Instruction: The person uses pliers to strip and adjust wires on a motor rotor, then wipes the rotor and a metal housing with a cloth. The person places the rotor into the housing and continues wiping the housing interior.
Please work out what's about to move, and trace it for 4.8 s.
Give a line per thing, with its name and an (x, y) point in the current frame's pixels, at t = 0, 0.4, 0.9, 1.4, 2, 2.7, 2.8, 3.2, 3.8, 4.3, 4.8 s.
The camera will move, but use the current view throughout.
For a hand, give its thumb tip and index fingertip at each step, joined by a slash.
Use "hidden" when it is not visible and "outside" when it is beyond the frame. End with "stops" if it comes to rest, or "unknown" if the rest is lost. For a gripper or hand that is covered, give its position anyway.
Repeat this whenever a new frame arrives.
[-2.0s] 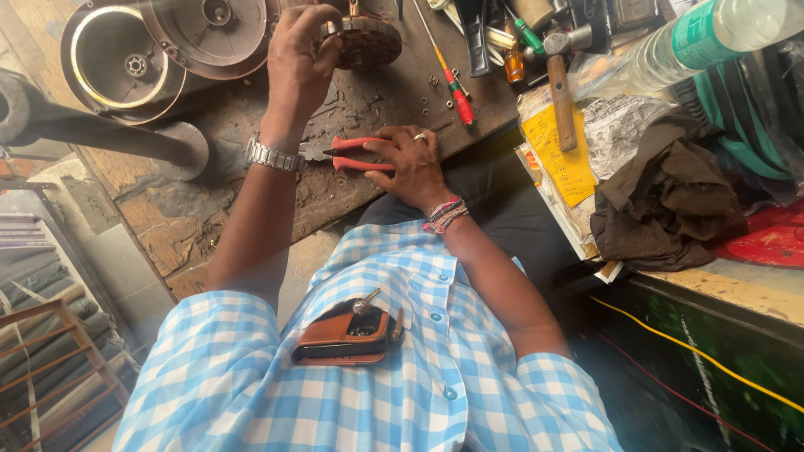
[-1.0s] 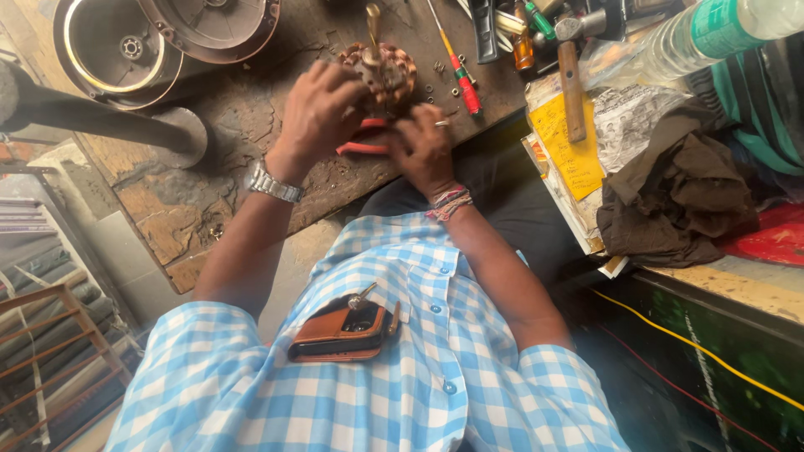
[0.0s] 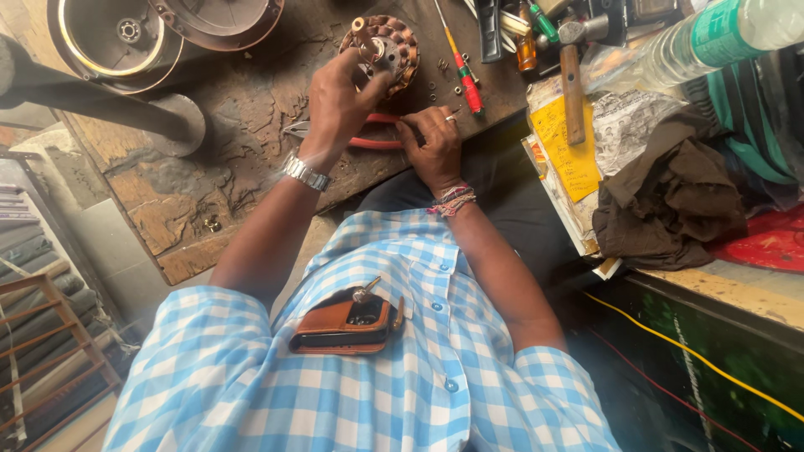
left hand: (384, 77)/(373, 64) (349, 69)/(343, 76) (343, 84)/(339, 85) (322, 49)/(292, 31) (358, 41)/(335, 17) (360, 44)/(337, 11) (360, 46)/(338, 14) (359, 43)/(335, 25) (360, 44)/(336, 24) (358, 41)/(337, 7) (360, 39)/(338, 13)

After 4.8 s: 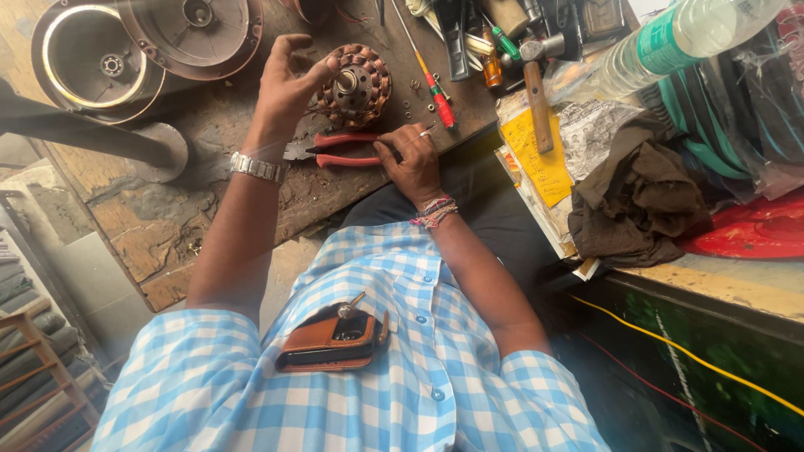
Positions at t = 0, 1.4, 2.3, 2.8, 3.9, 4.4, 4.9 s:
left hand: (334, 63)/(312, 39) (333, 66)/(322, 40) (334, 72)/(314, 40) (338, 70)/(315, 62) (422, 115)/(414, 110) (335, 39)/(338, 22) (347, 78)/(318, 84)

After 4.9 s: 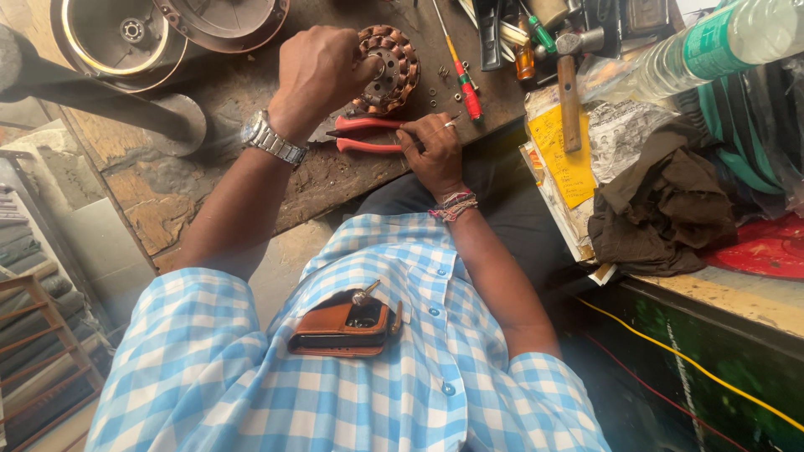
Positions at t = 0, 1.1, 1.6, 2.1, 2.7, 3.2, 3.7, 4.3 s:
copper-wound motor rotor with shaft: (382, 69) (394, 54) (386, 47) stops
red-handled pliers: (353, 134) (353, 134) (353, 134) (355, 146) (373, 147) stops
left hand: (376, 57)/(346, 61) (404, 17)/(387, 20) (328, 47)/(313, 61) (349, 110)/(343, 104) (368, 116)/(375, 106) (370, 118)/(378, 107) (379, 116)/(381, 115) (258, 173)/(253, 180)

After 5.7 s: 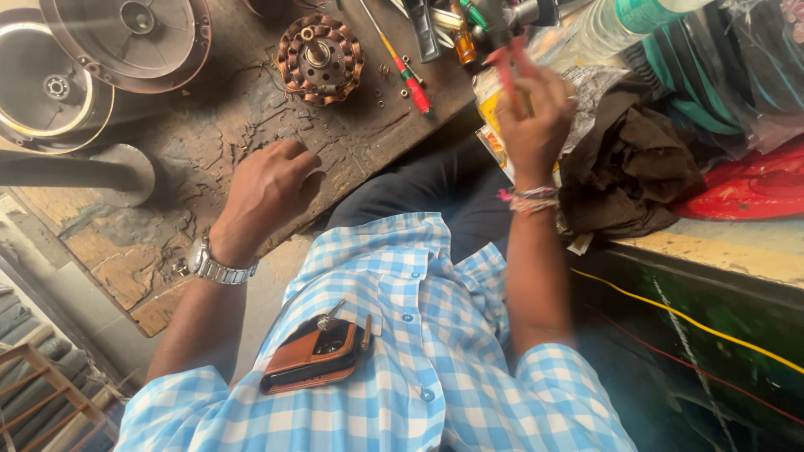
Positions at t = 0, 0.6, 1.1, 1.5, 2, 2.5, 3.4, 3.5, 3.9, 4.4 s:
copper-wound motor rotor with shaft: (320, 59) (320, 59) (320, 59) (320, 59) (324, 79) (323, 91) (311, 104) stops
red-handled pliers: (509, 56) (531, 14) outside stops
round reddish-brown metal housing: (131, 24) (131, 24) (131, 24) (131, 24) (131, 24) (131, 24) (131, 24) (132, 62) (124, 60) (177, 55)
left hand: (321, 173)/(314, 171) (329, 180)/(321, 174) (326, 178)/(316, 175) (298, 68)/(277, 54) (327, 45)/(293, 77) (320, 66)/(300, 81) (159, 90)/(175, 92) (154, 88)/(167, 93) (129, 63)/(156, 69) (183, 96)/(204, 104)
right hand: (504, 93)/(517, 82) (532, 42)/(544, 34) (439, 86)/(443, 78) (402, 133)/(403, 124) (426, 130)/(425, 126) (399, 147)/(399, 140) (317, 175)/(315, 167) stops

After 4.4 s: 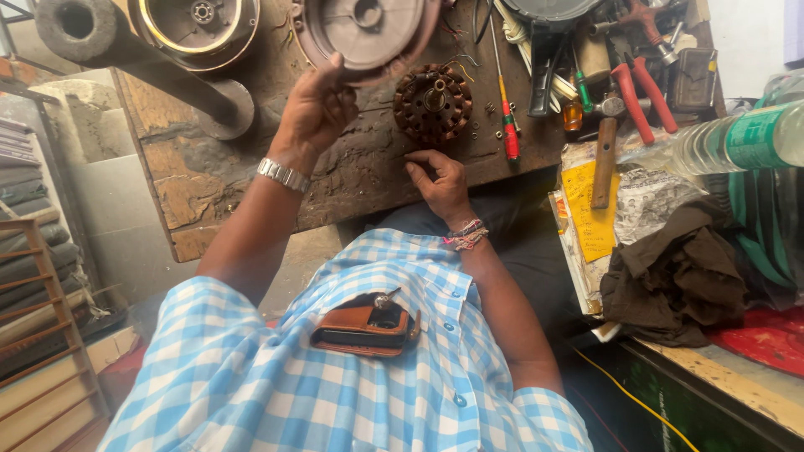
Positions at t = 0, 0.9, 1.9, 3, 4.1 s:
round reddish-brown metal housing: (366, 21) (486, 116) (424, 82) (483, 94) (447, 106)
dark brown wiping cloth: (675, 267) (675, 267) (684, 250) outside (453, 76)
left hand: (337, 56)/(347, 69) (425, 162)/(432, 137) (361, 104)/(363, 104) (407, 69)/(437, 65) (391, 62)/(411, 67)
right hand: (410, 165)/(411, 158) (540, 166)/(534, 153) (663, 259)/(716, 253) outside (457, 141)/(446, 107)

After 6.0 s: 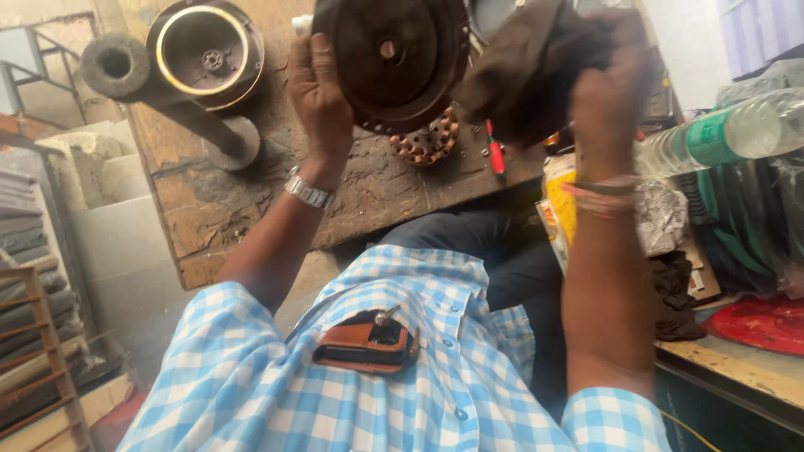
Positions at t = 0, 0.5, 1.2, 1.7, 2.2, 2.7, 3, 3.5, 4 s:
round reddish-brown metal housing: (392, 53) (415, 51) (437, 40) (445, 69) (413, 61) (404, 78) stops
dark brown wiping cloth: (528, 73) (438, 52) (420, 82) (453, 66) (460, 94) (527, 86) (466, 53) (468, 55) (520, 57)
left hand: (318, 45)/(340, 52) (362, 51)/(374, 54) (377, 60)/(387, 54) (404, 57)/(395, 71) (359, 62)/(366, 79) (340, 75)/(354, 83) (336, 75)/(351, 85) (331, 74)/(348, 81) (338, 73)/(353, 82)
right hand: (587, 63)/(574, 26) (470, 95)/(450, 61) (418, 109)/(432, 61) (451, 111)/(443, 90) (490, 84)/(468, 66) (541, 73)/(534, 39) (528, 60)/(549, 14) (484, 98)/(522, 54) (572, 76)/(578, 66)

